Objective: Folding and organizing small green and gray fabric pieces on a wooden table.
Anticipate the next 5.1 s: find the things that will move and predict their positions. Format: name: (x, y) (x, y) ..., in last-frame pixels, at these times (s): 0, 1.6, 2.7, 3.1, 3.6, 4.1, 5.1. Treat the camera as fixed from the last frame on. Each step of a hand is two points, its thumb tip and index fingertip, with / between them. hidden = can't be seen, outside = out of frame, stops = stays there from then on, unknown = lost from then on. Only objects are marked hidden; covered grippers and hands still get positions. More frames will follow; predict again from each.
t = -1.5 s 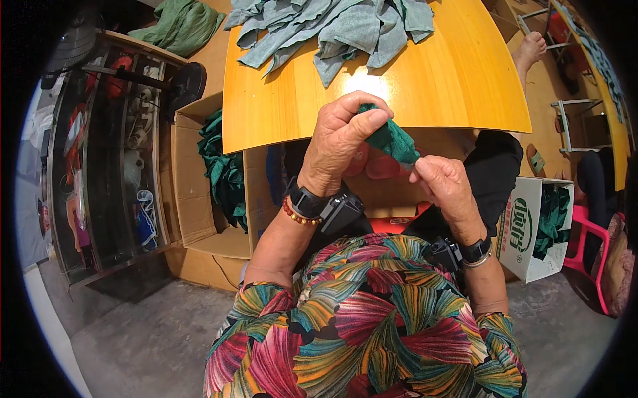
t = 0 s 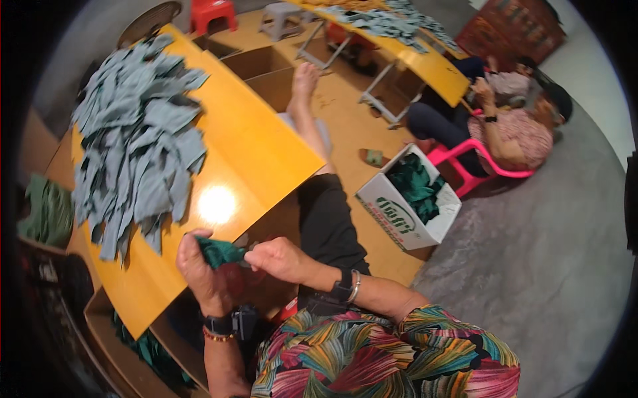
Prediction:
green velvet fabric piece with gray backing: (219, 253) (206, 239) (223, 234) (220, 235) (193, 234) (191, 249) (193, 253)
thin black rod: hidden hidden hidden hidden (243, 242) (235, 244) (218, 233)
left hand: (187, 236)/(203, 235) (182, 234)/(191, 225) (228, 235)/(230, 231) (219, 235)/(225, 232) (182, 235)/(194, 227) (161, 244)/(175, 232) (193, 249)/(195, 241)
right hand: (249, 256)/(258, 267) (237, 250)/(246, 272) (251, 250)/(259, 267) (251, 249)/(263, 261) (259, 250)/(270, 261) (261, 253)/(270, 260) (244, 245)/(246, 237)

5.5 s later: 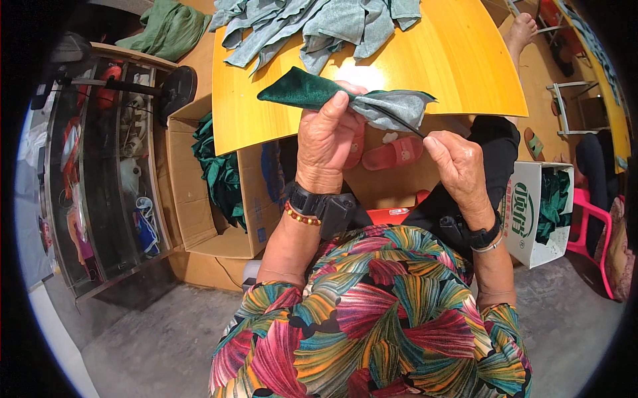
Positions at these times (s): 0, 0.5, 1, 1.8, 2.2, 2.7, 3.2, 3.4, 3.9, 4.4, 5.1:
green velvet fabric piece with gray backing: (344, 97) (349, 101) (357, 100) (378, 145) (367, 146) (356, 123) (369, 127) (370, 135) (361, 139) (373, 145) (363, 132)
thin black rod: (399, 120) (396, 122) (399, 132) (403, 148) (399, 141) (394, 131) (397, 130) (397, 133) (374, 140) (391, 136) (389, 131)
left hand: (339, 97)/(350, 88) (350, 101)/(357, 91) (348, 98)/(369, 90) (366, 117)/(369, 112) (359, 107)/(364, 111) (334, 95)/(342, 98) (355, 109)/(359, 106) (364, 115)/(364, 112) (341, 106)/(366, 107) (367, 112)/(377, 115) (349, 98)/(368, 100)
right hand: (430, 140)/(430, 144) (427, 141)/(431, 149) (399, 138)/(395, 155) (415, 150)/(413, 177) (403, 152)/(400, 178) (420, 148)/(430, 162) (427, 145)/(437, 159) (426, 146)/(440, 158) (395, 154)/(393, 179) (407, 148)/(412, 163) (401, 138)/(405, 150)

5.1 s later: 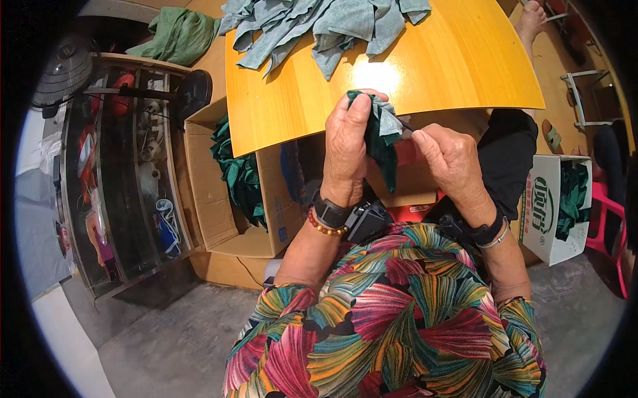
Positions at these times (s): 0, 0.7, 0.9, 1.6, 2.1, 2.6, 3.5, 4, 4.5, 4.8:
green velvet fabric piece with gray backing: (381, 129) (367, 134) (364, 135) (360, 132) (352, 134) (373, 109) (346, 110) (358, 109) (374, 98) (390, 100)
thin black rod: (407, 127) (410, 132) (407, 134) (389, 139) (393, 137) (392, 135) (391, 133) (390, 137) (399, 126) (422, 139)
left hand: (365, 95)/(384, 97) (350, 104)/(374, 103) (347, 103)/(370, 105) (342, 104)/(365, 103) (342, 101)/(357, 99) (373, 110)/(390, 108) (317, 97)/(358, 96) (335, 96)/(364, 100) (368, 95)/(386, 103) (401, 124)/(414, 132)
right hand: (419, 135)/(423, 147) (443, 152)/(450, 162) (442, 153)/(449, 164) (405, 151)/(404, 171) (426, 153)/(428, 165) (405, 148)/(403, 178) (421, 155)/(422, 173) (412, 153)/(415, 170) (412, 133)/(410, 159) (419, 109)/(413, 138)

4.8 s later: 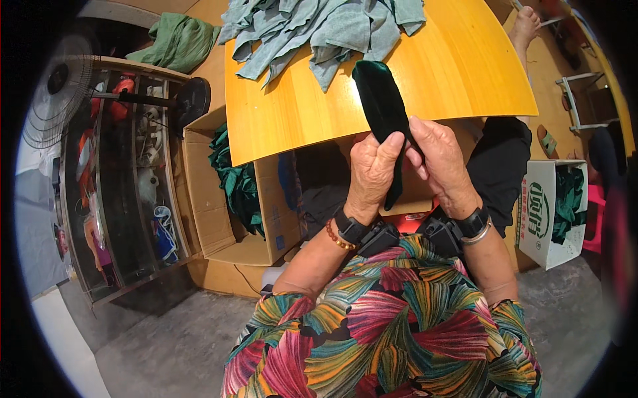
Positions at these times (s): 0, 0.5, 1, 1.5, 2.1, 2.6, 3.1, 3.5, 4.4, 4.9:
green velvet fabric piece with gray backing: (384, 111) (370, 143) (379, 139) (374, 141) (383, 139) (377, 132) (380, 141) stops
left hand: (395, 135)/(408, 142) (363, 118)/(378, 121) (381, 109)/(380, 118) (379, 111)/(379, 121) (389, 114)/(394, 123) (373, 119)/(392, 120) (365, 112)/(365, 102) (368, 101)/(370, 102) (368, 104)/(383, 116) (363, 107)/(378, 120)
right hand: (412, 119)/(407, 148) (405, 156)/(400, 176) (407, 152)/(400, 148) (410, 149)/(412, 157) (409, 148)/(411, 159) (407, 152)/(405, 174) (416, 155)/(414, 176) (417, 154)/(418, 172) (407, 154)/(406, 173) (403, 155)/(403, 176)

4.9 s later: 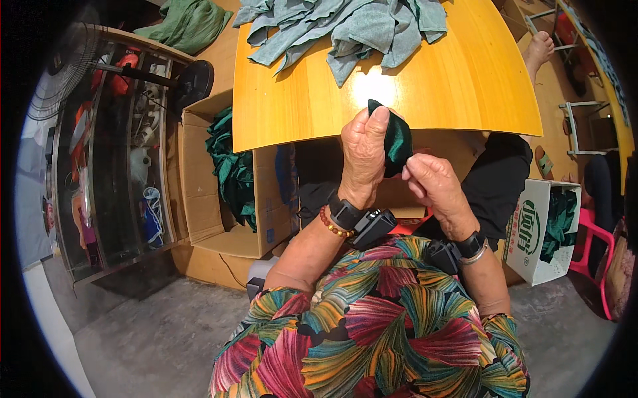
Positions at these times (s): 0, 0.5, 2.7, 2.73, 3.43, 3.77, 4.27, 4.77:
green velvet fabric piece with gray backing: (395, 139) (393, 137) (398, 120) (397, 120) (392, 119) (360, 109) (370, 116) (357, 143)
thin black rod: hidden hidden hidden hidden hidden (422, 127) (434, 113) (394, 133)
left hand: (380, 107)/(392, 122) (382, 105)/(382, 94) (377, 112)/(379, 108) (375, 112)/(377, 108) (389, 125)/(396, 107) (334, 88)/(349, 81) (322, 86)/(343, 81) (329, 118)/(325, 100)
right hand: (412, 158)/(409, 180) (422, 156)/(418, 177) (427, 145)/(420, 167) (430, 145)/(422, 167) (428, 151)/(421, 175) (433, 162)/(431, 162) (423, 155)/(420, 155) (401, 165)/(400, 164)

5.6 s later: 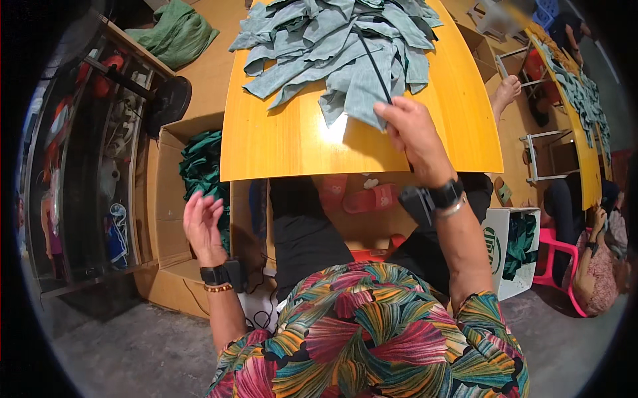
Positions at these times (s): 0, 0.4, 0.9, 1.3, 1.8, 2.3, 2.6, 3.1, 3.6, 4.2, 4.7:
thin black rod: (377, 72) (381, 199) (380, 155) (399, 143) (363, 160) (392, 156) (397, 153) (398, 150) (375, 138) (384, 138) (372, 144)
gray fabric strip: (365, 96) (373, 176) (372, 186) (391, 178) (383, 174) (397, 188) (398, 189) (389, 188) (375, 163) (381, 188) (379, 184)
left hand: (194, 205)/(199, 202) (352, 173)/(371, 172) (367, 187)/(374, 174) (354, 182)/(356, 178) (379, 187)/(379, 183) (395, 190)/(397, 188) (397, 192)/(402, 189) (391, 185)/(391, 175) (382, 174)/(386, 166) (376, 170)/(384, 159) (373, 170)/(373, 165)
right hand: (378, 103)/(388, 116) (394, 224)/(400, 229) (388, 191)/(381, 195) (394, 182)/(398, 189) (387, 188)/(391, 184) (403, 194)/(403, 195) (407, 190)/(407, 188) (399, 188)/(398, 188) (400, 171)/(399, 169) (391, 177)/(389, 175) (396, 177)/(396, 173)

